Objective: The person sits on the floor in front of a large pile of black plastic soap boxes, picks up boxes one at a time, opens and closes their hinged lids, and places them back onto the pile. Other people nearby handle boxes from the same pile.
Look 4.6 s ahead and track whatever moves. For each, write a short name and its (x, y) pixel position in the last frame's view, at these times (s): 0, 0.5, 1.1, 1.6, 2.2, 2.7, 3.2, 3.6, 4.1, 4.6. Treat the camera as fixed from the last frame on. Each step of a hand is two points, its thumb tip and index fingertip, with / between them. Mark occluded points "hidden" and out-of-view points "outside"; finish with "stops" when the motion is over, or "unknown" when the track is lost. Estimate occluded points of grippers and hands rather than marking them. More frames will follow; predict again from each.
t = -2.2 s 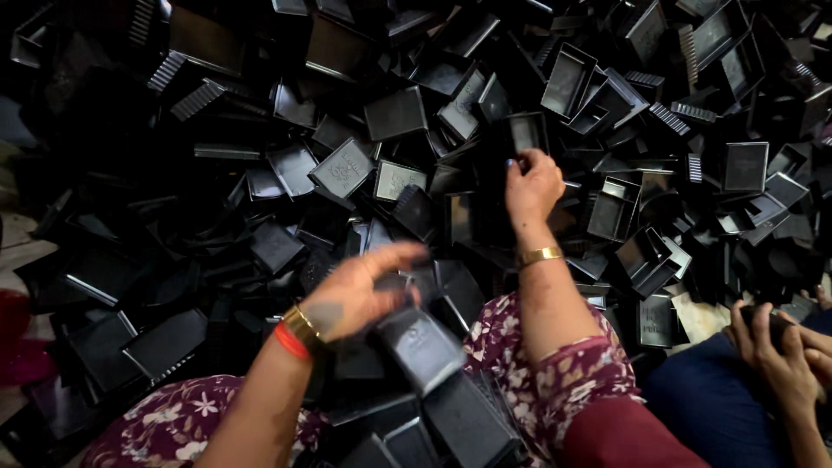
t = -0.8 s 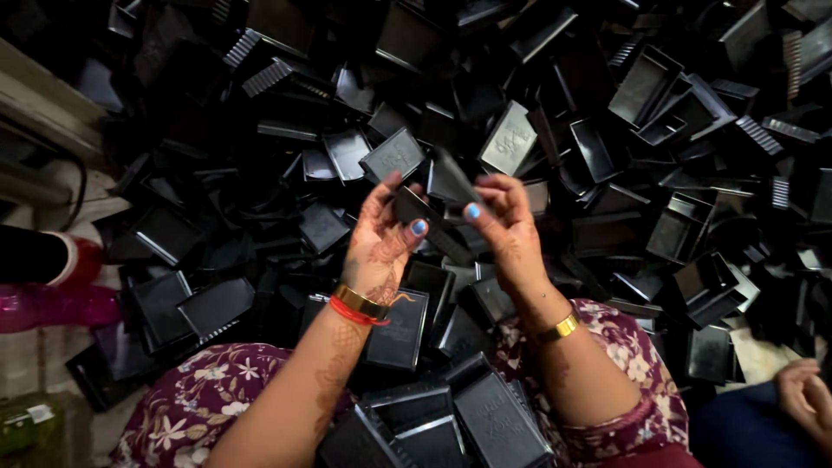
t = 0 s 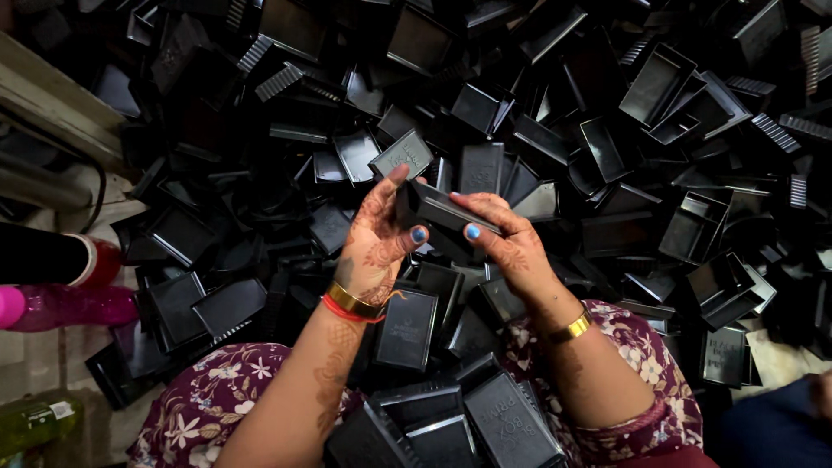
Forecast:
black plastic soap box: (446, 214) (431, 214) (467, 205) (494, 229) outside stops
black ribbed soap box: hidden hidden hidden hidden hidden hidden (426, 230) (481, 236) (473, 231) (450, 237)
left hand: (422, 236)/(402, 170) (402, 221)/(398, 198) (466, 223)/(440, 196) (507, 251)/(480, 221) (293, 224)/(286, 214) (301, 204)/(300, 192) (387, 232)/(402, 204) (273, 216)/(235, 209) (397, 262)/(370, 186) (449, 256)/(405, 192)
right hand: (465, 235)/(453, 202) (456, 237)/(468, 194) (506, 198)/(507, 185) (544, 168)/(526, 198) (445, 439)/(423, 434) (466, 224)/(452, 208) (450, 261)/(457, 203) (512, 205)/(471, 200) (485, 226)/(477, 191) (469, 252)/(459, 210)

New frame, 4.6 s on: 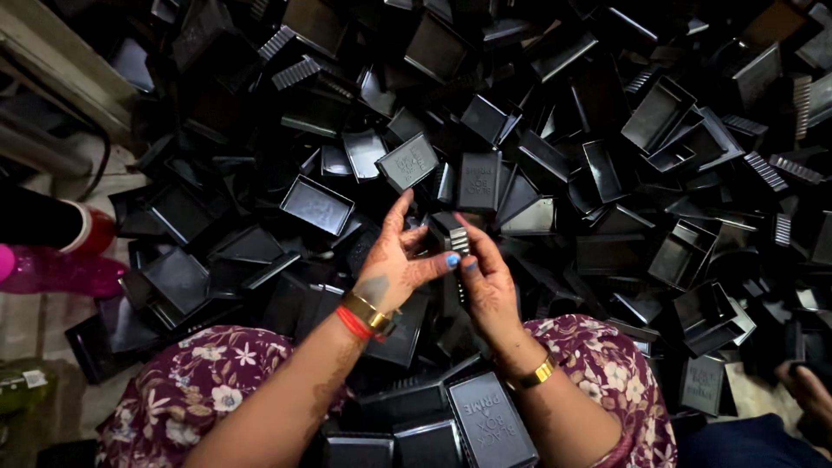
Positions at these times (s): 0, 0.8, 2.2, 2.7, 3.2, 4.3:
black ribbed soap box: (449, 242) (469, 353) hidden hidden hidden hidden
black ribbed soap box: hidden hidden (464, 234) (488, 228) (460, 225) (434, 219)
left hand: (446, 260)/(408, 195) (446, 277)/(467, 258) (312, 167)/(298, 149) (342, 167)/(340, 148) (455, 244)/(441, 179) (418, 214)/(416, 204)
right hand: (466, 257)/(460, 217) (540, 214)/(501, 203) (480, 237)/(453, 227) (497, 233)/(481, 210) (478, 251)/(476, 204) (445, 263)/(460, 219)

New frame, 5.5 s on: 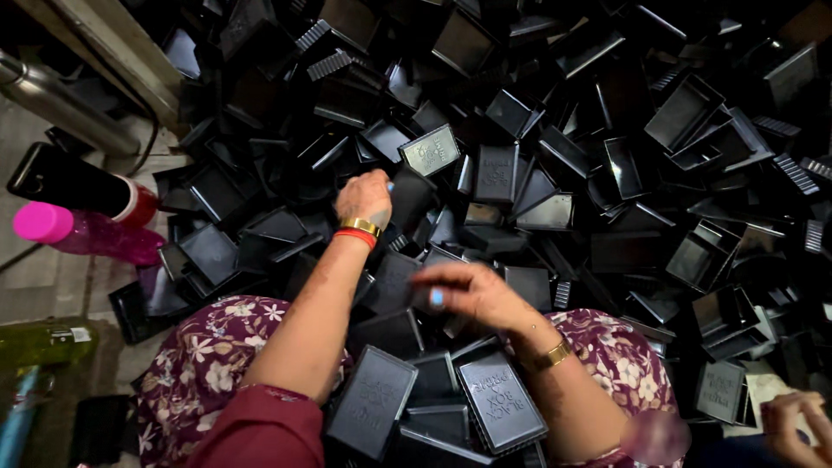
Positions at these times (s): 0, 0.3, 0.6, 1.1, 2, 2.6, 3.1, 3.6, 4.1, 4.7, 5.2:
black ribbed soap box: (410, 198) (495, 229) (484, 230) (464, 200) (456, 231) (473, 386) (473, 386) hidden hidden hidden hidden
black ribbed soap box base: hidden hidden hidden hidden hidden hidden hidden hidden hidden (504, 230) (536, 203)
glossy embossed soap box lid: (430, 151) (430, 151) (430, 151) (430, 151) (430, 151) (430, 151) (430, 151) (430, 151) (430, 153) (399, 170) (431, 184)
left hand: (388, 181)/(385, 179) (447, 202)/(447, 197) (409, 200)/(398, 173) (456, 222)/(450, 178) (441, 198)/(433, 195) (364, 220)/(362, 196) (403, 199)/(397, 177) (404, 189)/(384, 156) (415, 160)/(399, 134) (401, 191)/(390, 168) (418, 210)/(408, 157)
right hand: (434, 294)/(417, 274) (479, 244)/(488, 202) (507, 222)/(484, 216) (472, 254)/(487, 208) (488, 238)/(487, 215) (412, 373)/(387, 343) (423, 297)/(435, 240) (434, 380)/(393, 342) (412, 359)/(381, 323) (481, 219)/(485, 204) (508, 217)/(514, 187)

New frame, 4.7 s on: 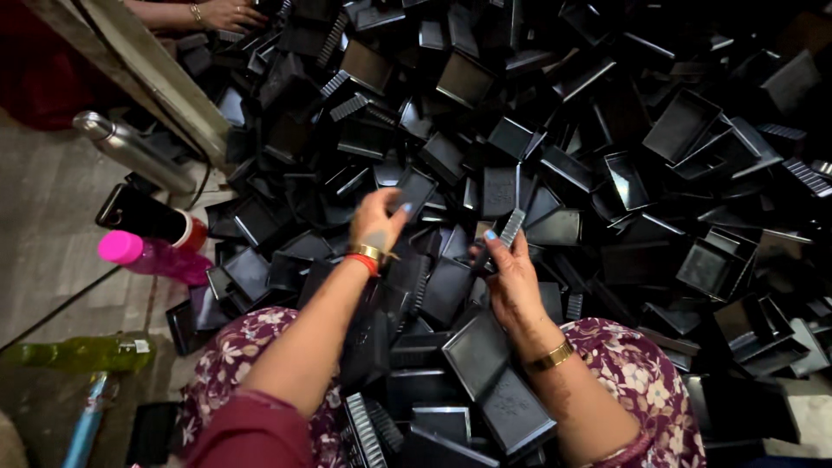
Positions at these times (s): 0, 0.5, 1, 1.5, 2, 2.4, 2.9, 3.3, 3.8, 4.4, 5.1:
black ribbed soap box base: (501, 241) (517, 211) (447, 245) (478, 225) (458, 236) (467, 217) (449, 229) (445, 232) (427, 375) stops
glossy embossed soap box lid: (413, 195) (440, 206) (426, 225) (451, 237) (454, 246) (454, 246) (459, 240) (457, 240) hidden hidden hidden
black embossed soap box: (499, 191) (499, 191) (499, 191) (499, 191) (499, 191) (499, 191) (499, 191) (499, 191) (499, 191) (500, 188) (469, 233)
left hand: (418, 215)/(408, 195) (434, 231)/(421, 183) (432, 239)/(400, 196) (458, 264)/(436, 202) (460, 259)/(438, 218) (456, 252)/(445, 210) (462, 253)/(442, 215) (447, 237)/(444, 216) (486, 312)/(509, 307) (495, 262)/(495, 246) (454, 252)/(440, 211)
right hand: (491, 237)/(496, 223) (514, 232)/(520, 205) (458, 284)/(459, 242) (499, 256)/(498, 225) (458, 286)/(478, 230) (490, 259)/(491, 223) (477, 267)/(481, 229) (464, 278)/(473, 238) (549, 228)/(534, 224) (503, 188)/(537, 169) (504, 253)/(494, 230)

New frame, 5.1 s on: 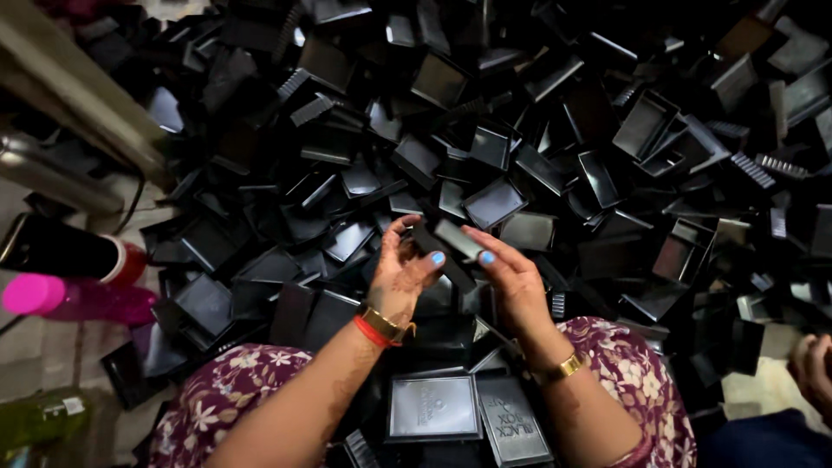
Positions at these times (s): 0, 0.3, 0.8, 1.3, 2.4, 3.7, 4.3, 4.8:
black embossed soap box: (455, 242) (439, 254) (443, 248) (468, 305) (434, 335) stops
black plastic soap box: hidden hidden hidden hidden (387, 243) (430, 241) (420, 237) (411, 260)
left hand: (437, 260)/(415, 217) (436, 270)/(419, 222) (428, 269)/(408, 238) (431, 292)/(440, 275) (363, 220)/(373, 205) (423, 255)/(416, 200) (398, 237)/(397, 212) (389, 231)/(387, 231)
right hand: (487, 258)/(474, 234) (463, 272)/(452, 244) (461, 269)/(468, 239) (525, 234)/(506, 220) (497, 222)/(489, 202) (448, 262)/(439, 229) (436, 275)/(434, 227) (444, 263)/(443, 228)

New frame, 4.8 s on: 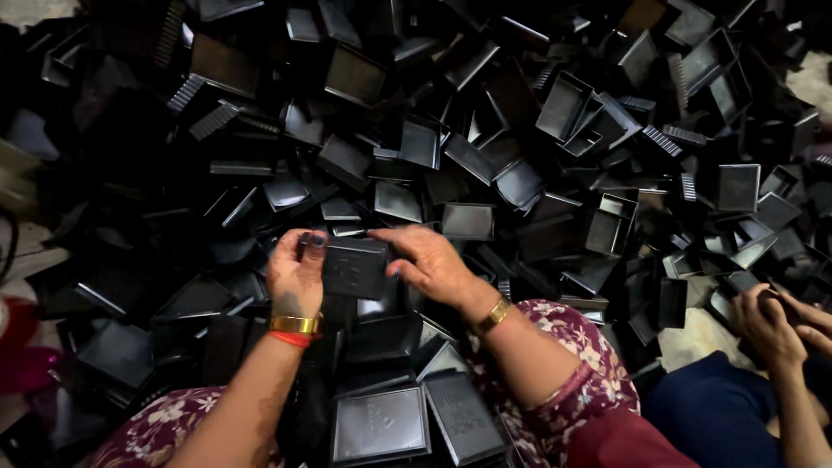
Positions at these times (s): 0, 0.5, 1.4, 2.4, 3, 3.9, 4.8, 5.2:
black plastic soap box: (351, 266) (383, 416) hidden hidden hidden hidden hidden hidden
black ribbed soap box: hidden hidden (331, 259) (375, 245) (381, 249) (349, 304) (356, 300) (373, 454)
left hand: (324, 239)/(324, 239) (405, 419)/(450, 379) (308, 251)/(338, 242) (357, 247)/(354, 218) (365, 255)/(343, 218) (262, 263)/(324, 275) (274, 256)/(337, 277) (402, 441)/(451, 383)
right hand: (385, 266)/(379, 230) (472, 188)/(477, 159) (446, 220)/(446, 221) (384, 272)/(400, 230) (393, 261)/(389, 223) (361, 335)/(346, 277) (380, 350)/(393, 318) (486, 209)/(488, 197)

